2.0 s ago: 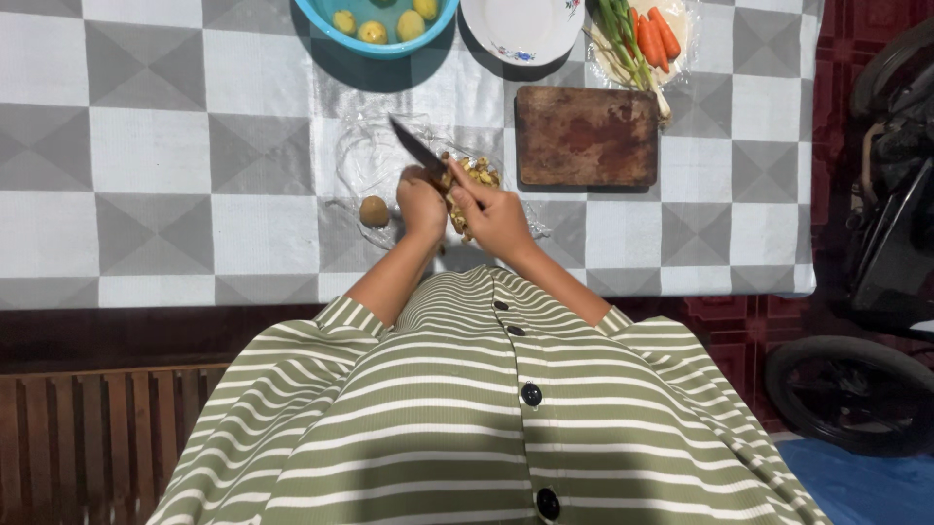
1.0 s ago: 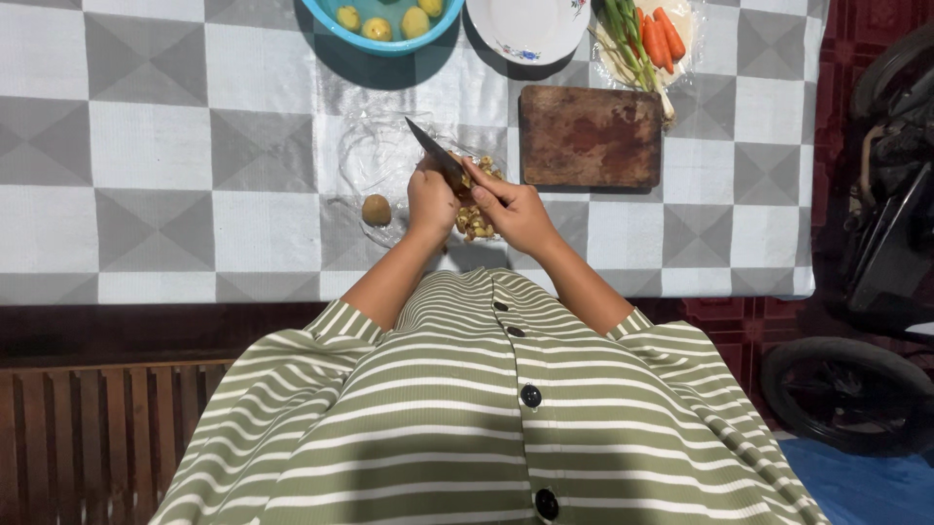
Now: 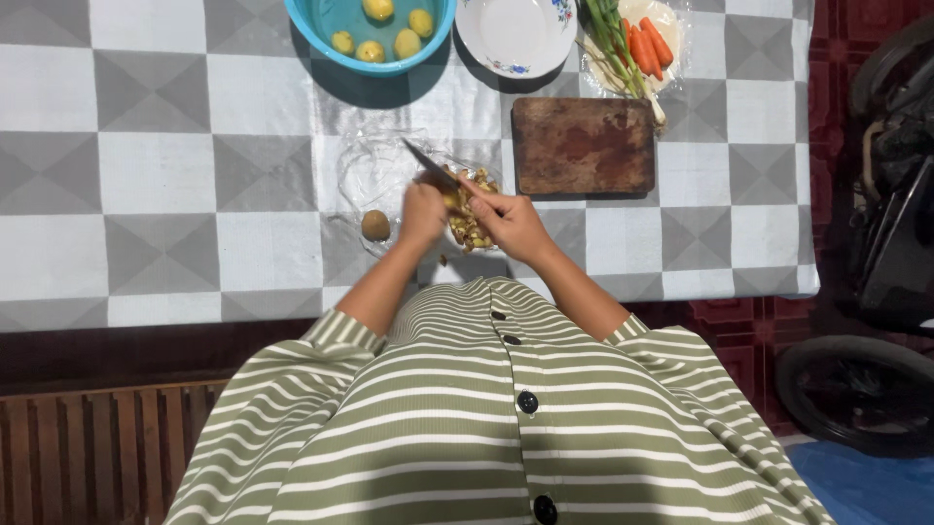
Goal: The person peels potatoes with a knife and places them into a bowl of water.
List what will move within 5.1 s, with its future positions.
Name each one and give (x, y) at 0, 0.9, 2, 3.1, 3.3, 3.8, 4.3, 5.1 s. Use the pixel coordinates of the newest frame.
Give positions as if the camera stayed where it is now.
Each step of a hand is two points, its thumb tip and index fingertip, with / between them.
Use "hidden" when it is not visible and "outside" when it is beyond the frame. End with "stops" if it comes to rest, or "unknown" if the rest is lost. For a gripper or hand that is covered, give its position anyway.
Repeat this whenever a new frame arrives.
dark-bladed kitchen knife: (445, 179) (442, 179) (444, 187) (440, 187) (456, 172) (442, 183) (457, 179) (434, 201)
partly peeled yellow potato: (447, 195) (440, 194) (445, 178) (442, 187) (465, 212) (444, 192) (435, 183) (434, 191)
left hand: (436, 179)/(455, 184) (423, 166)/(449, 186) (428, 166)/(451, 179) (425, 178)/(445, 186) (443, 188)/(457, 205) (429, 183)/(445, 191) (398, 163)/(443, 184) (417, 176)/(448, 184)
right hand: (472, 204)/(464, 181) (468, 206)/(459, 179) (467, 210)/(462, 184) (465, 210)/(458, 188) (477, 193)/(467, 175) (465, 208)/(459, 182) (479, 201)/(466, 185) (454, 222)/(449, 188)

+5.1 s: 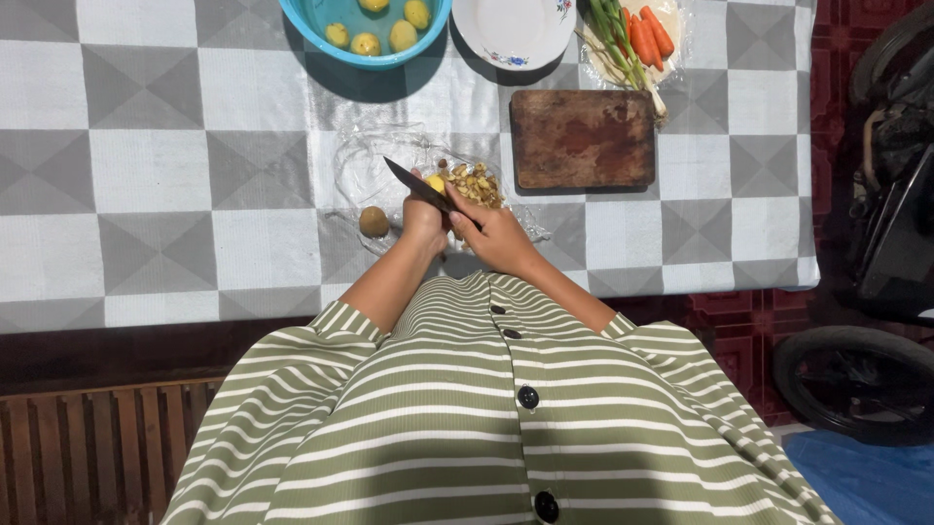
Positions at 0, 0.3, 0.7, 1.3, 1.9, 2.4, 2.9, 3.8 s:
dark-bladed kitchen knife: (433, 197) (438, 187) (441, 175) (435, 187) (442, 186) (444, 175) (447, 181) (431, 198)
left hand: (417, 172)/(448, 179) (428, 181)/(445, 182) (412, 171)/(429, 167) (435, 177)/(433, 176) (432, 160)/(439, 167) (430, 171)/(440, 165) (413, 161)/(454, 179) (423, 173)/(441, 182)
right hand: (453, 218)/(448, 184) (455, 210)/(449, 180) (456, 201)/(451, 175) (451, 209)/(447, 177) (466, 208)/(460, 181) (466, 196)/(458, 172) (471, 207)/(461, 185) (454, 223)/(445, 194)

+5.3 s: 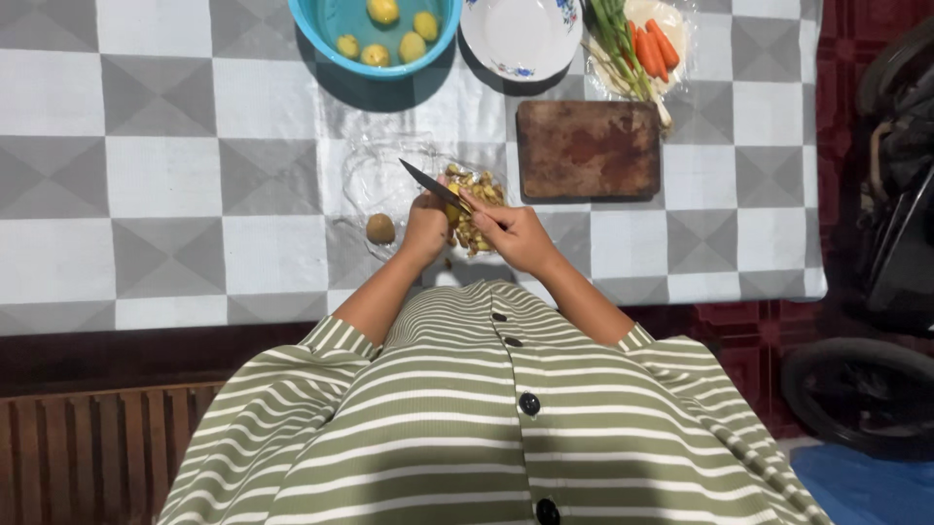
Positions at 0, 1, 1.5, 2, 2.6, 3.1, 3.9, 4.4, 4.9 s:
partly peeled yellow potato: (451, 197) (418, 196) (433, 191) (441, 186) (441, 188) (458, 203) (437, 185) (450, 194) (451, 187)
left hand: (436, 179)/(453, 202) (371, 174)/(426, 202) (423, 175)/(445, 184) (427, 172)/(449, 182) (445, 183)/(452, 185) (444, 186)/(460, 194) (425, 168)/(446, 181) (452, 186)/(461, 188) (446, 175)/(463, 173)
right hand: (475, 218)/(465, 199) (476, 209)/(481, 247) (454, 229)/(446, 193) (458, 220)/(451, 185) (459, 219)/(453, 184) (465, 199)/(459, 175) (456, 221)/(448, 186) (466, 206)/(458, 180) (467, 212)/(462, 179)

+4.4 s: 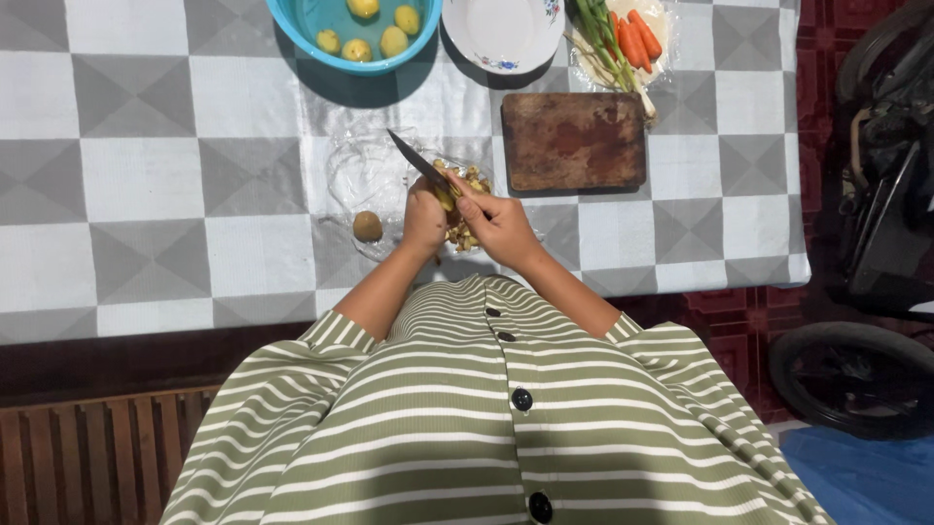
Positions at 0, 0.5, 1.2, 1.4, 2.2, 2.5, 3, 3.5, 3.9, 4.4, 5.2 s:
partly peeled yellow potato: (441, 191) (442, 184) (430, 180) (434, 181) (432, 182) (429, 190) (429, 180) (443, 192) (441, 182) (461, 209) (439, 200)
left hand: (443, 183)/(452, 184) (436, 171)/(454, 169) (417, 164)/(439, 173) (426, 172)/(441, 177) (425, 175)/(429, 173) (405, 167)/(433, 179) (411, 165)/(432, 172) (433, 177)/(445, 185) (430, 173)/(443, 181) (443, 193)/(456, 192) (429, 188)/(439, 181)
right hand: (457, 202)/(449, 176) (458, 208)/(453, 175) (448, 216)/(440, 181) (446, 208)/(440, 173) (449, 211)/(442, 177) (465, 193)/(455, 204) (447, 217)/(442, 184) (456, 200)/(448, 192) (462, 211)/(455, 184) (470, 191)/(467, 208) (468, 213)/(482, 237)

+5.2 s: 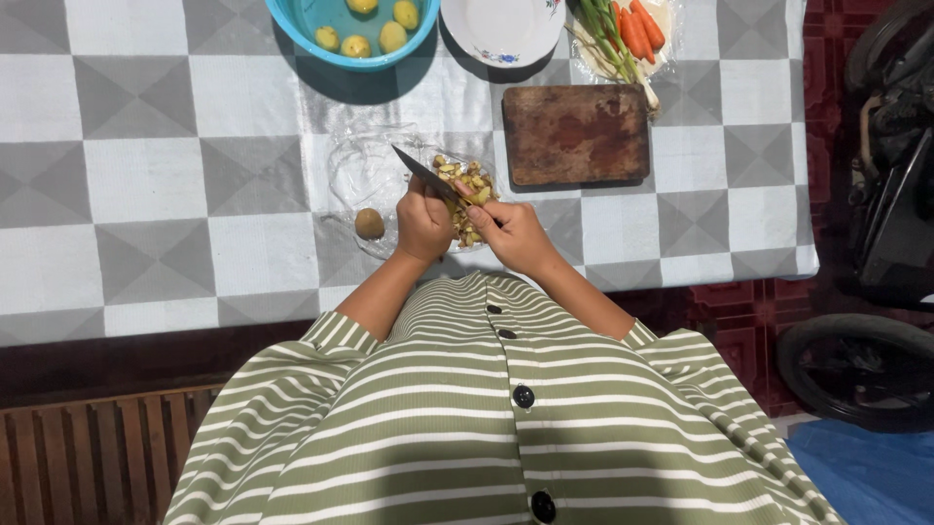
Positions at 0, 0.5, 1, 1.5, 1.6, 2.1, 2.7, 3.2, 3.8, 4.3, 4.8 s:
dark-bladed kitchen knife: (439, 185) (441, 183) (455, 221) (451, 200) (453, 195) (430, 191) (430, 190) (454, 179) (438, 188) (439, 192) (470, 165)
partly peeled yellow potato: (441, 198) (442, 204) (420, 187) (415, 197) (413, 195) (431, 188) (433, 186) (438, 186) (438, 194) (439, 183) (454, 194)
left hand: (430, 186)/(440, 179) (430, 193)/(431, 195) (385, 167)/(418, 172) (373, 174)/(422, 197) (372, 176)/(420, 195) (412, 175)/(434, 182) (432, 180)/(428, 182) (418, 174)/(446, 184) (435, 189)/(444, 187) (423, 168)/(436, 176) (435, 170)/(448, 187)
right hand: (470, 211)/(484, 235) (468, 205)/(478, 238) (464, 221)/(473, 250) (468, 220)/(455, 200) (470, 209)/(470, 226) (447, 215)/(442, 181) (450, 216)/(446, 184) (470, 192)/(452, 207) (455, 208)/(451, 177) (462, 216)/(454, 196) (487, 189)/(473, 171)

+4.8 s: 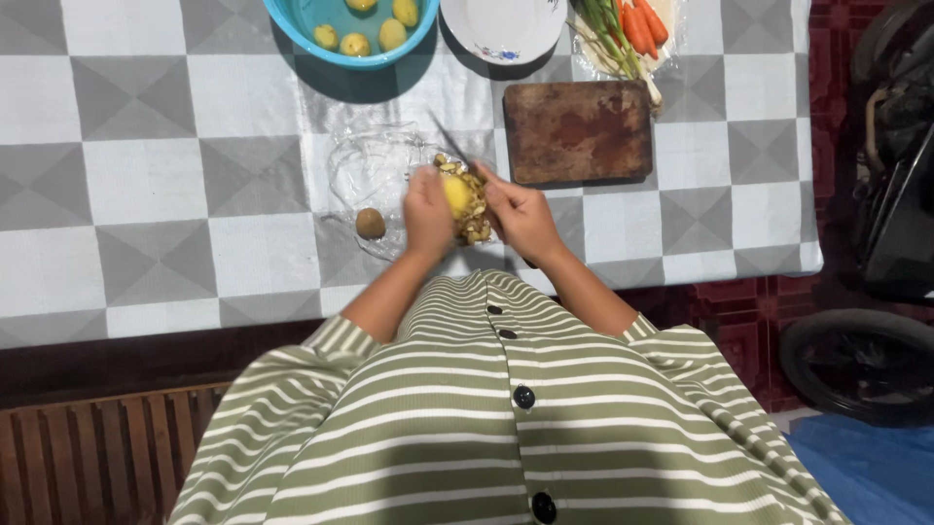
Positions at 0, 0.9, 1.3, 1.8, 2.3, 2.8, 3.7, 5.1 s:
dark-bladed kitchen knife: (470, 165) (469, 183) (447, 182) (428, 189) (435, 182) stops
partly peeled yellow potato: (454, 194) (430, 177) (406, 184) (437, 184) (436, 190) (438, 178) (443, 178) (445, 194)
left hand: (435, 170)/(448, 187) (396, 155)/(429, 159) (361, 170)/(413, 178) (427, 175)/(448, 174) (437, 174)/(451, 182) (425, 164)/(453, 168) (429, 177)/(441, 175) (431, 180)/(446, 189)
right hand: (487, 188)/(473, 171) (488, 197)/(485, 223) (469, 210)/(463, 181) (447, 214)/(445, 169) (456, 209)/(453, 173) (453, 212)/(451, 170) (460, 206)/(454, 175) (460, 205)/(451, 180)

